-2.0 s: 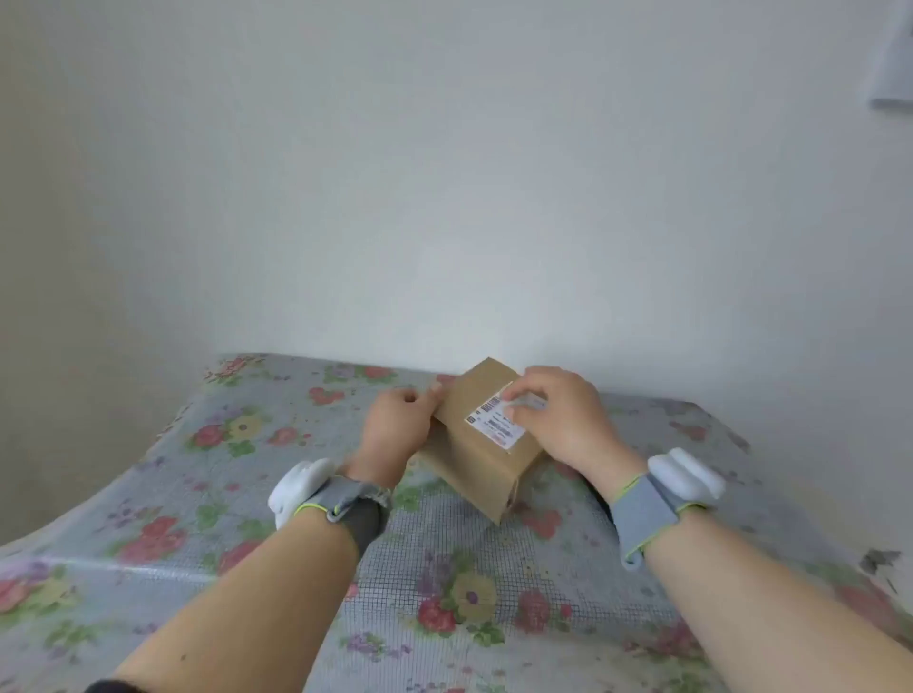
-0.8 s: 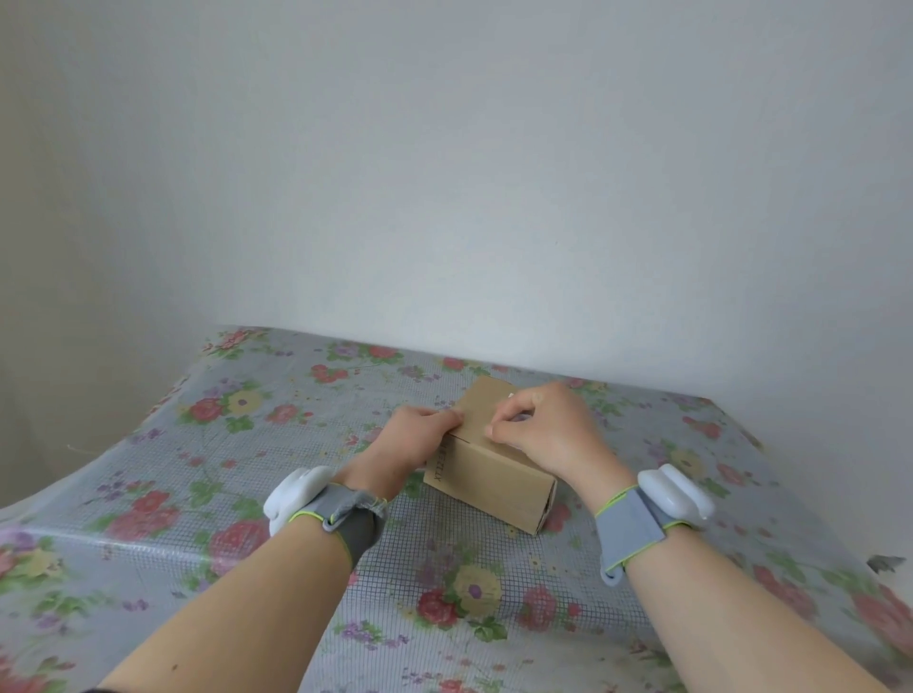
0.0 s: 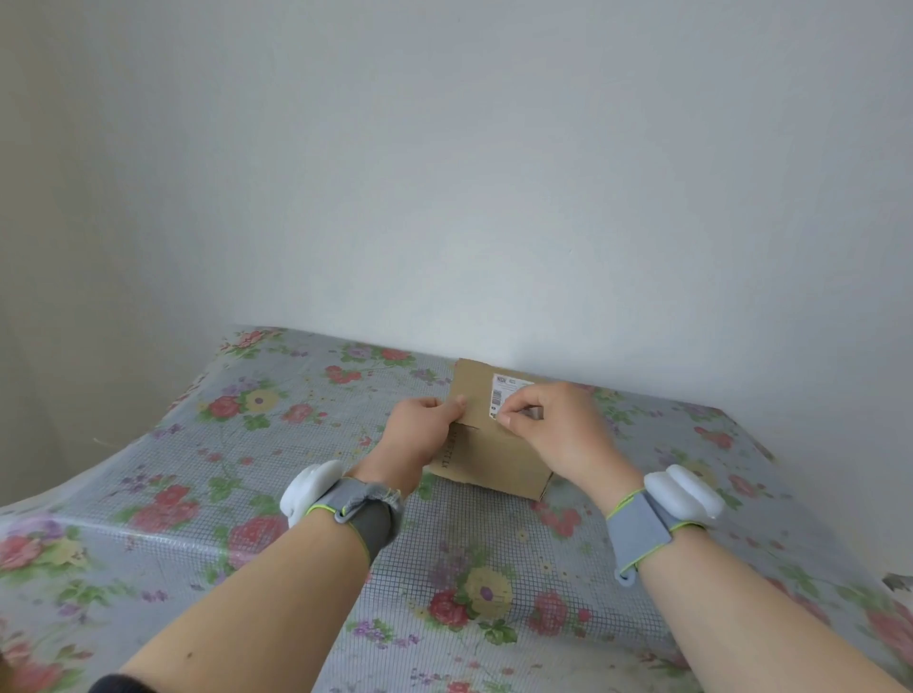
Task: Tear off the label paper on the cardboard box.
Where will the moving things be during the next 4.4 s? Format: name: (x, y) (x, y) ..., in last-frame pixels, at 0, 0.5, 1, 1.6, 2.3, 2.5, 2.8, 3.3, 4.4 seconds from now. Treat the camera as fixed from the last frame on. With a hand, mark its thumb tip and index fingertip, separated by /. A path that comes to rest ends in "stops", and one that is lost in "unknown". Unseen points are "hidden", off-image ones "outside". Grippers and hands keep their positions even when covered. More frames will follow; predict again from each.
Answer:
brown cardboard box: (488, 433) (478, 426) (479, 430) (477, 432) (476, 438) (477, 440) (477, 440) (479, 440) (441, 413)
left hand: (465, 394)/(461, 417) (474, 412)/(468, 420) (472, 422)/(469, 429) (476, 428)/(469, 435) (488, 406)/(469, 421) (489, 410)/(470, 419) (488, 409)/(466, 419) (484, 409)/(467, 415) (430, 384)/(424, 391)
right hand: (500, 414)/(498, 419) (501, 402)/(497, 411) (509, 401)/(503, 408) (510, 402)/(503, 410) (503, 414)/(502, 423) (500, 416)/(503, 430) (511, 412)/(510, 430) (496, 389)/(508, 400) (568, 402)/(572, 422)

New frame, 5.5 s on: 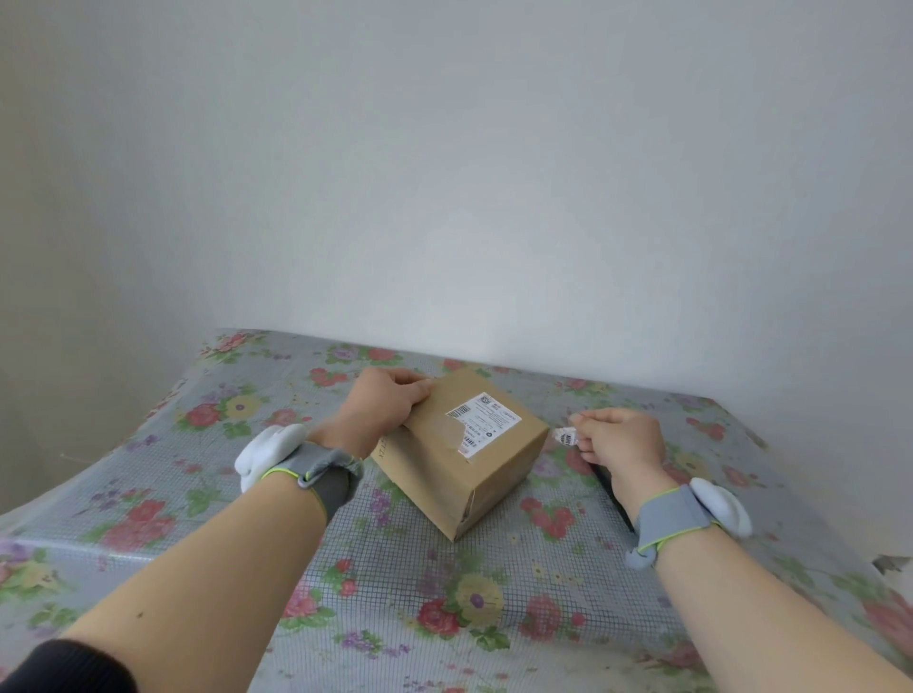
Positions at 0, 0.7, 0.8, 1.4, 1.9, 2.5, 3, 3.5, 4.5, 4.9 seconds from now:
brown cardboard box: (462, 449) (461, 454) (460, 454) (458, 452) (454, 454) (453, 454) (452, 454) (448, 456) (465, 463) (467, 467)
torn white label scrap: (565, 436) (559, 428) (561, 430) (545, 460) stops
left hand: (429, 375)/(434, 380) (426, 392)/(421, 403) (424, 391)/(422, 400) (421, 387)/(422, 396) (421, 390)/(423, 399) (420, 391)/(423, 399) (421, 392)/(423, 400) (424, 393)/(423, 402) (474, 386)/(481, 379) (482, 379)/(485, 383)
right hand: (574, 415)/(577, 419) (577, 424)/(573, 418) (576, 422)/(573, 419) (550, 401)/(545, 396) (491, 399)/(479, 392) (492, 399)/(477, 392) (485, 388)/(484, 397) (486, 386)/(485, 386) (502, 397)/(501, 392) (497, 401)/(503, 417)

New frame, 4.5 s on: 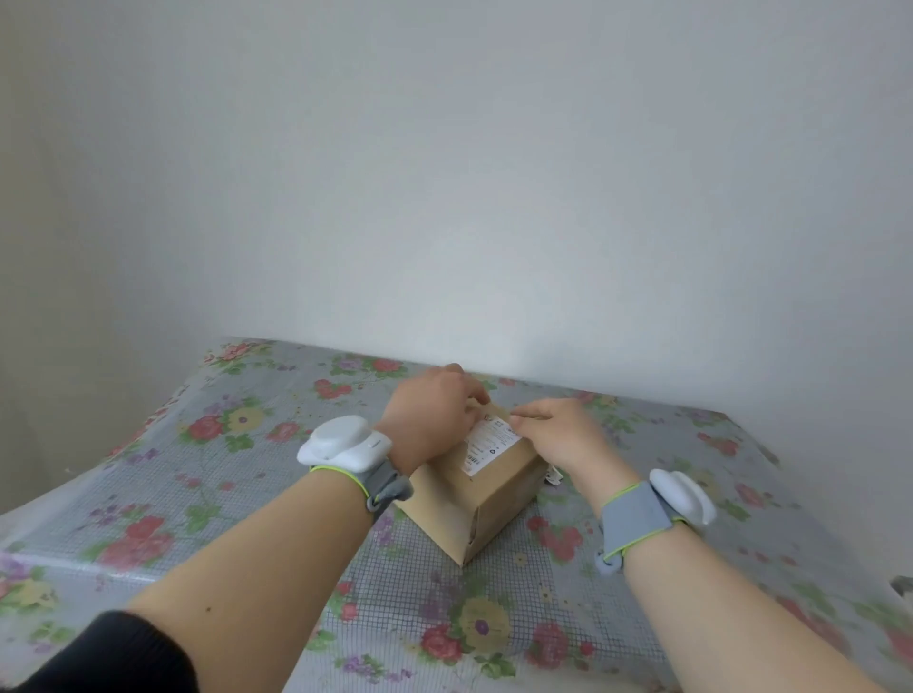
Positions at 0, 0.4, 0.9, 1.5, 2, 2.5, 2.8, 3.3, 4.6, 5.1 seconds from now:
brown cardboard box: (471, 479) (473, 483) (472, 480) (469, 478) (470, 476) (467, 466) (469, 468) (472, 466) (449, 462) (447, 464)
torn white label strip: hidden hidden hidden (485, 411) (462, 420) (452, 385) (479, 389) (569, 454) (546, 455) hidden
left hand: (480, 401)/(488, 393) (489, 393)/(492, 398) (482, 392)/(479, 392) (479, 406)/(506, 398) (467, 389)/(468, 393) (445, 357)/(452, 361) (464, 374)/(466, 362) (439, 391)/(417, 408) (408, 393)/(413, 402) (405, 396)/(410, 406)
right hand: (509, 412)/(508, 406) (504, 416)/(510, 432) (506, 416)/(506, 429) (508, 406)/(506, 417) (509, 404)/(508, 417) (513, 392)/(517, 395) (489, 391)/(488, 385) (581, 455)/(578, 437) (548, 411)/(541, 410) (498, 420)/(481, 420)

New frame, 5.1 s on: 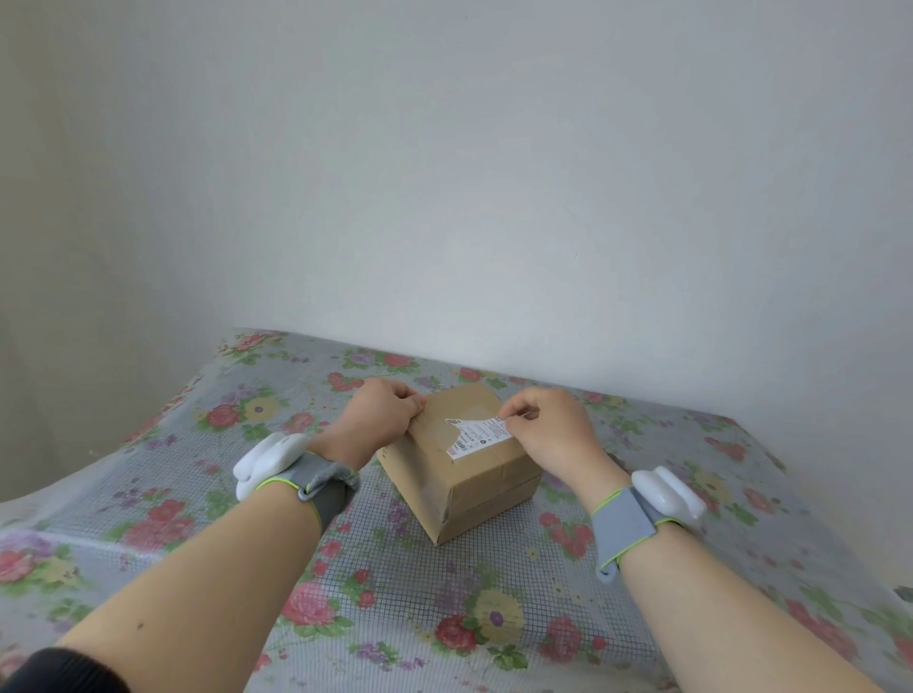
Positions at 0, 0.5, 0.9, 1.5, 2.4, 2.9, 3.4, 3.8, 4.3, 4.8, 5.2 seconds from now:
right hand: (512, 417)/(495, 417) (514, 413)/(498, 412) (512, 413)/(493, 408) (512, 416)/(499, 413) (531, 410)/(513, 411) (512, 405)/(514, 410) (505, 407)/(510, 416) (510, 406)/(517, 425) (525, 405)/(506, 408) (526, 394)/(517, 401) (513, 406)/(508, 416)

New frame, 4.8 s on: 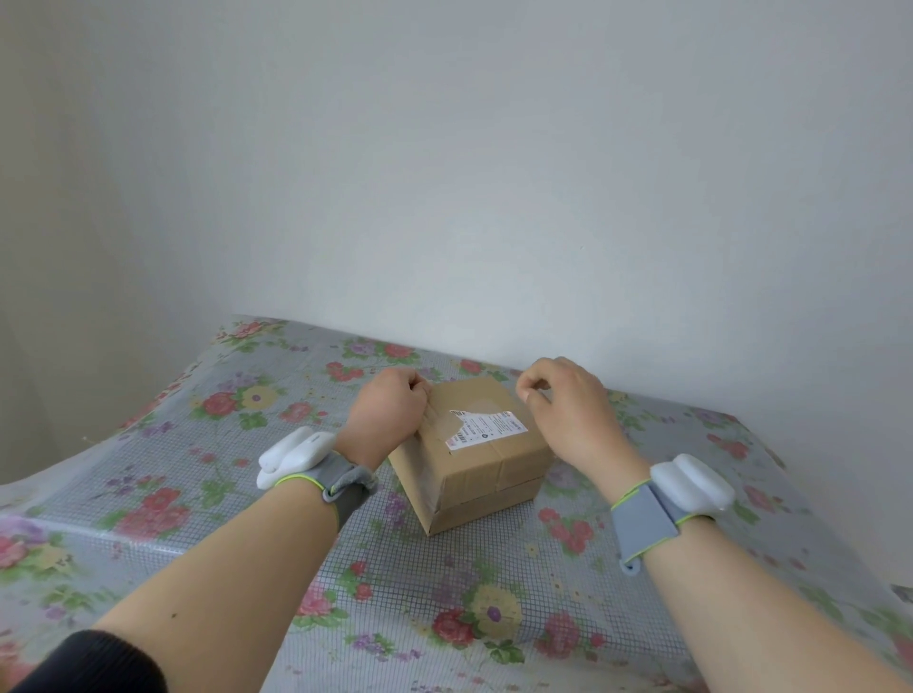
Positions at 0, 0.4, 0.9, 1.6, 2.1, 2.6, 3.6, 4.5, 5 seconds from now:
left hand: (423, 378)/(425, 395) (422, 379)/(424, 395) (422, 381)/(428, 395) (423, 380)/(425, 396) (424, 380)/(428, 395) (425, 381)/(431, 396) (428, 381)/(432, 395) (400, 376)/(404, 393) (399, 378)/(402, 393)
right hand: (528, 387)/(518, 395) (515, 399)/(508, 409) (522, 393)/(515, 403) (540, 402)/(515, 401) (512, 395)/(514, 395) (519, 406)/(518, 417) (525, 418)/(526, 431) (552, 441)/(547, 458) (566, 441)/(556, 448)

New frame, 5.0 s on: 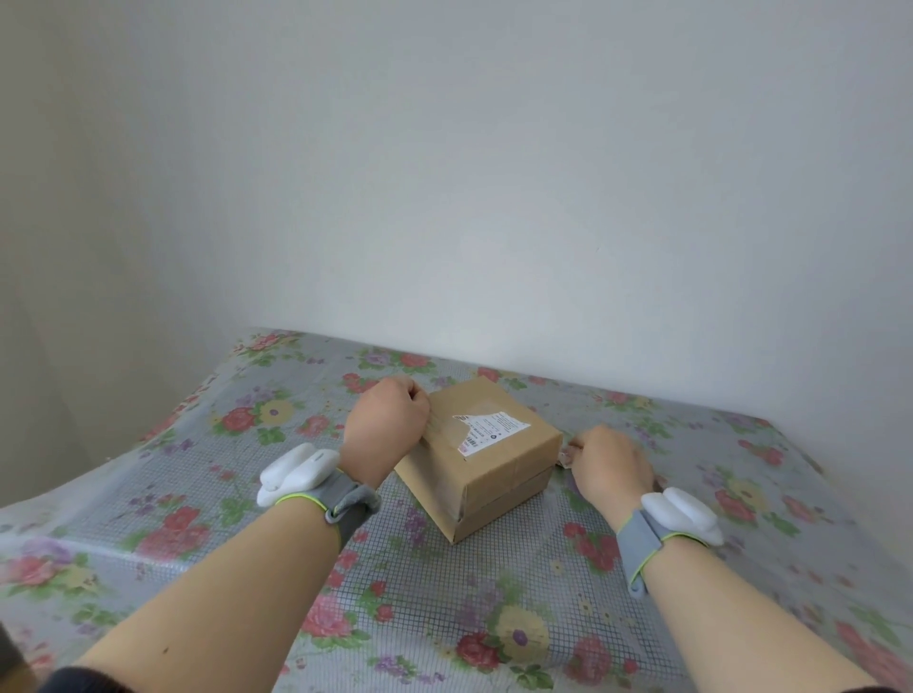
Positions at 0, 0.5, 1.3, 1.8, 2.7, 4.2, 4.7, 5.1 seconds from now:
left hand: (416, 389)/(419, 404) (425, 395)/(430, 408) (445, 390)/(433, 412) stops
right hand: (589, 450)/(579, 458) (533, 405)/(526, 404) (539, 404)/(529, 408) (538, 407)/(528, 409) (552, 394)/(537, 390) (532, 416)/(531, 411) (532, 407)/(532, 422) (531, 405)/(529, 410)

